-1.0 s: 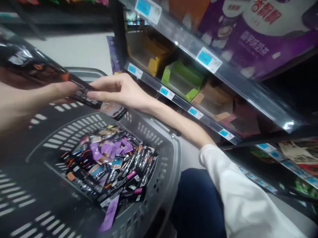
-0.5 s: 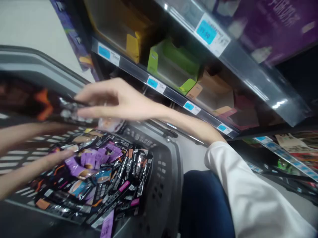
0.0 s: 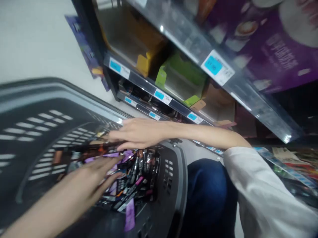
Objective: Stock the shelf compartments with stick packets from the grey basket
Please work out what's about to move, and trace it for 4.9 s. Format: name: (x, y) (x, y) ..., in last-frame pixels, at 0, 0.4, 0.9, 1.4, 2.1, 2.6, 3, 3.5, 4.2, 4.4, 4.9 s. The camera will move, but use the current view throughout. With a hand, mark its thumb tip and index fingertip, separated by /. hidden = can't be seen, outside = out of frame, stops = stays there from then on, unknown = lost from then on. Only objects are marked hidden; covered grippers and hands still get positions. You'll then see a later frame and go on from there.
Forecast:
black and orange stick packet: (87, 151) (134, 135) (198, 142) (215, 147) (216, 132) (220, 125) (220, 126) (224, 127) (186, 131) (182, 132) (180, 131)
right hand: (115, 150)/(114, 145) (141, 147)/(144, 142) (199, 153)/(199, 151) (222, 147)/(213, 152) (225, 141)/(212, 136) (232, 130)/(215, 131) (227, 132)/(213, 132) (232, 128)/(219, 134) (190, 139)/(196, 141) (186, 142)/(194, 138) (185, 150)/(190, 136)

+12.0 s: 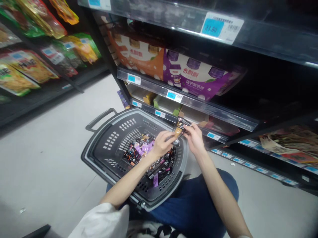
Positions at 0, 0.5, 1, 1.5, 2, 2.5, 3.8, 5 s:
black and gold snack packet: (179, 129) (174, 125) (171, 123) (180, 126) (177, 130) (178, 131) hidden hidden
left hand: (171, 140)/(177, 138) (168, 129)/(168, 126) (167, 128)/(167, 125) (169, 140)/(178, 137) (171, 134)/(169, 127) (173, 139)/(173, 136) (180, 149)/(183, 143) (178, 149)/(183, 138)
right hand: (183, 125)/(187, 124) (189, 125)/(187, 124) (186, 124)/(184, 125) (176, 127)/(175, 128) (174, 131)/(176, 127) (168, 141)/(181, 122) unknown

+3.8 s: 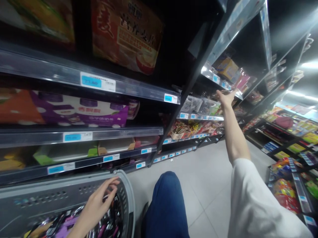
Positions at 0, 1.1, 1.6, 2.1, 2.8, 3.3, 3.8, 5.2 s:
left hand: (116, 188)/(117, 178) (114, 189)/(116, 173) (115, 190)/(121, 185) (82, 216)/(83, 210) (56, 222)/(50, 223) (80, 224)/(76, 222) (81, 216)/(77, 216) (98, 189)/(95, 178)
right hand: (215, 92)/(231, 86) (210, 98)/(220, 92) unknown

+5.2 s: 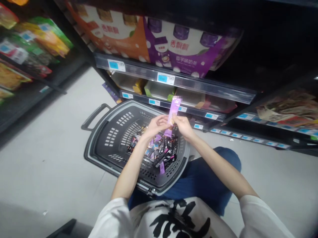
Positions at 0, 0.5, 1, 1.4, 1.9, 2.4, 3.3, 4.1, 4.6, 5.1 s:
purple stick packet: (172, 115) (170, 116) (171, 116) (166, 117) (169, 110) (167, 110) (166, 108) (179, 117) stops
left hand: (171, 127)/(170, 118) (172, 124)/(168, 116) (173, 125)/(170, 120) (165, 117)/(161, 123) (168, 118)/(167, 119) (170, 120)/(168, 122) (170, 121)/(168, 121) (167, 123)/(166, 124) (163, 120)/(166, 120) (164, 120)/(165, 117)
right hand: (173, 112)/(172, 124) (172, 113)/(171, 112) (171, 115)/(172, 116) (166, 120)/(167, 116) (170, 117)/(172, 114) (170, 117)/(171, 114) (170, 119)/(173, 117) (166, 119)/(170, 111) (168, 119)/(169, 109) (169, 116)/(171, 111)

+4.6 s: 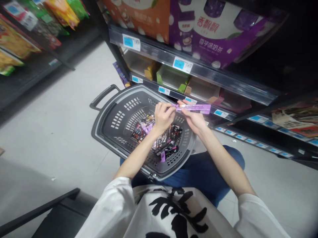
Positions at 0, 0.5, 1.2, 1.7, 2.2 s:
purple stick packet: (193, 108) (192, 107) (189, 97) (175, 117) (207, 112)
left hand: (173, 110)/(176, 111) (174, 110)/(176, 107) (179, 111)/(175, 108) (176, 115)/(171, 112) (187, 127)/(190, 119)
right hand: (180, 109)/(182, 99) (182, 106)/(183, 101) (180, 107)/(188, 108) (181, 120)/(176, 113) (203, 113)/(202, 110)

